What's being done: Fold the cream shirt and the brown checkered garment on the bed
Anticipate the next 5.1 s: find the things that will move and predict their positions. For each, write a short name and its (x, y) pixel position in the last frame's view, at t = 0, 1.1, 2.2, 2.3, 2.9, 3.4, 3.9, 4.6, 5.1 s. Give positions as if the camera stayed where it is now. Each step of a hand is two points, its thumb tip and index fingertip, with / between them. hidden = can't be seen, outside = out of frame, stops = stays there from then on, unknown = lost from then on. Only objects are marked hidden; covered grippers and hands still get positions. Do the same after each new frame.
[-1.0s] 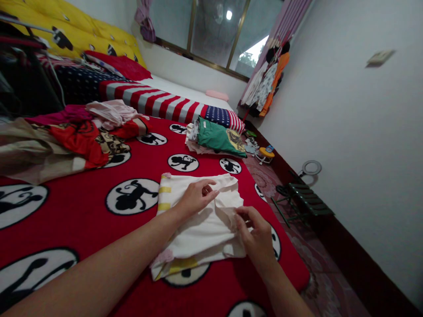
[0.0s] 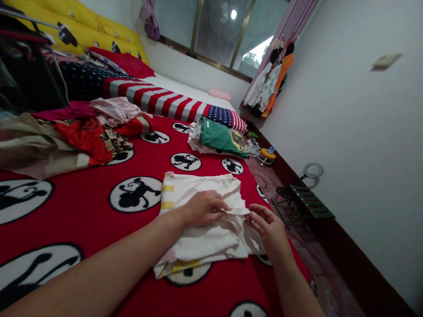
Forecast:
cream shirt with yellow lettering: (204, 227) (204, 227) (205, 225) (204, 225) (205, 225) (205, 225) (206, 221) stops
left hand: (225, 215)/(227, 213) (226, 204)/(226, 192) (218, 197)/(221, 186) (219, 196)/(222, 186) (221, 196)/(224, 185) (240, 210)/(240, 196) (231, 236)/(239, 217) (232, 238)/(244, 223) (219, 251)/(227, 203)
right hand: (250, 212)/(251, 207) (224, 199)/(222, 191) (244, 191)/(247, 193) (241, 194)/(245, 190) (239, 187)/(238, 188) (236, 193)/(238, 190) (248, 195)/(246, 194) (241, 180)/(241, 176) (254, 244)/(250, 244)

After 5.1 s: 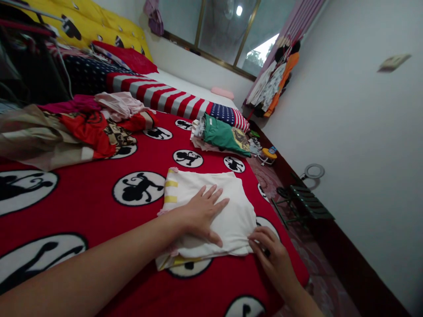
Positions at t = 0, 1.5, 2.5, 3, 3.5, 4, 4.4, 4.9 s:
cream shirt with yellow lettering: (208, 216) (213, 213) (201, 143) (196, 198) stops
left hand: (220, 246)/(229, 199) (168, 166)/(170, 163) (127, 148)/(131, 147) (147, 153)/(150, 150) (196, 204)/(198, 181) (198, 204)/(198, 182) (200, 203)/(198, 181) (165, 176)/(167, 167)
right hand: (254, 240)/(251, 241) (156, 223)/(176, 211) (243, 122)/(231, 123) (236, 182)/(233, 179) (210, 191)/(209, 179) (210, 190)/(216, 177) (207, 179)/(212, 167) (213, 178)/(214, 168)

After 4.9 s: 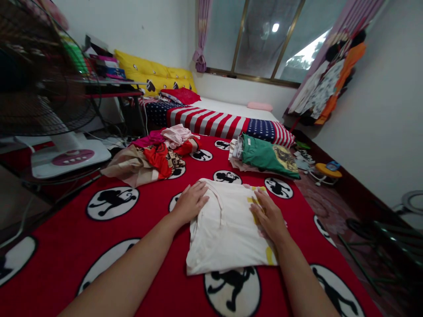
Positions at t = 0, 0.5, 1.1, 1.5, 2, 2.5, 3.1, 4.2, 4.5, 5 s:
cream shirt with yellow lettering: (231, 225) (231, 225) (231, 224) (231, 224) (233, 224) (235, 223) (236, 205) (265, 151) stops
left hand: (207, 197)/(208, 188) (203, 191)/(205, 191) (197, 182)/(198, 184) (203, 188)/(203, 184) (200, 187)/(203, 184) (199, 188)/(203, 185) (198, 184)/(200, 178) (199, 188)/(203, 185) (199, 189)/(204, 188) (171, 176)/(171, 169)
right hand: (253, 204)/(254, 192) (257, 204)/(254, 199) (256, 205)/(253, 201) (258, 204)/(255, 200) (266, 210)/(273, 211) (266, 207)/(274, 203) (242, 158)/(244, 148) (228, 195)/(230, 185) (221, 206)/(218, 206) (221, 209)/(218, 210)

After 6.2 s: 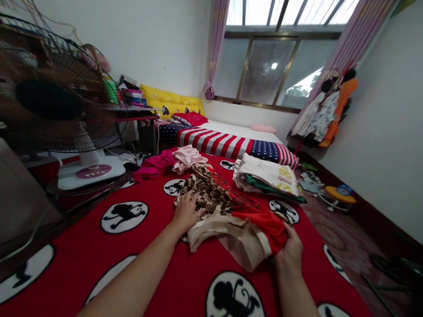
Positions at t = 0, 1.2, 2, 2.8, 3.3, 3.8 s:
brown checkered garment with red panel: (228, 216) (233, 243) (216, 231) (218, 225) (234, 214) (235, 208)
left hand: (204, 207)/(202, 193) (210, 214)/(208, 193) (182, 183)/(179, 175) (201, 208)/(195, 189) (197, 203)/(201, 194) (197, 201)/(201, 193)
right hand: (280, 221)/(280, 217) (258, 232)/(256, 228) (272, 215)/(284, 204) (260, 225)/(258, 225) (286, 217)/(304, 209) (235, 236)/(229, 232)

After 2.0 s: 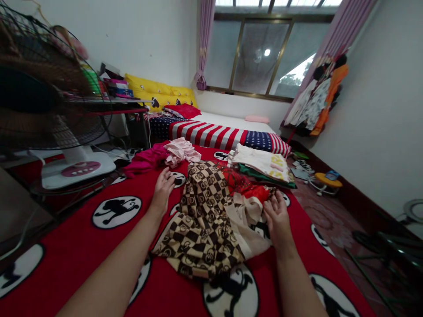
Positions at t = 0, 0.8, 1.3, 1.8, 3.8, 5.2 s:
brown checkered garment with red panel: (210, 218) (213, 213) (227, 202) (229, 197) (210, 193) (221, 242)
left hand: (175, 175)/(171, 167) (196, 199)/(188, 181) (191, 194)/(195, 186) (191, 192)/(195, 184) (172, 166)/(163, 147) (184, 199)/(200, 199)
right hand: (264, 201)/(275, 189) (253, 210)/(251, 211) (277, 201)/(294, 193) (229, 222)/(223, 219) (282, 198)/(276, 188) (308, 206)/(285, 214)

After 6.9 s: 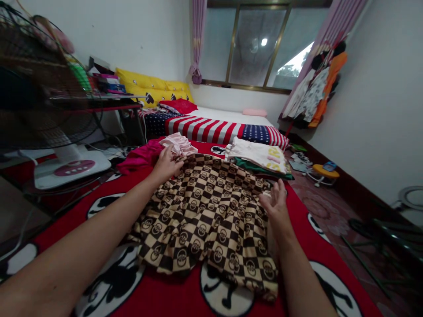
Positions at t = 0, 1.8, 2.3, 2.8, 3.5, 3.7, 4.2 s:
brown checkered garment with red panel: (208, 218) (219, 200) (218, 194) (219, 194) (221, 230) (223, 229) (218, 230)
left hand: (181, 165)/(175, 149) (131, 175)/(130, 173) (167, 189)/(169, 181) (202, 226)/(215, 200) (183, 233)/(191, 224) (161, 196)/(162, 192) (148, 208)/(151, 209)
right hand: (261, 193)/(279, 179) (325, 208)/(319, 206) (248, 245)/(246, 230) (257, 207)/(256, 211) (274, 244)/(271, 243) (288, 244)/(291, 234) (281, 250)/(280, 239)

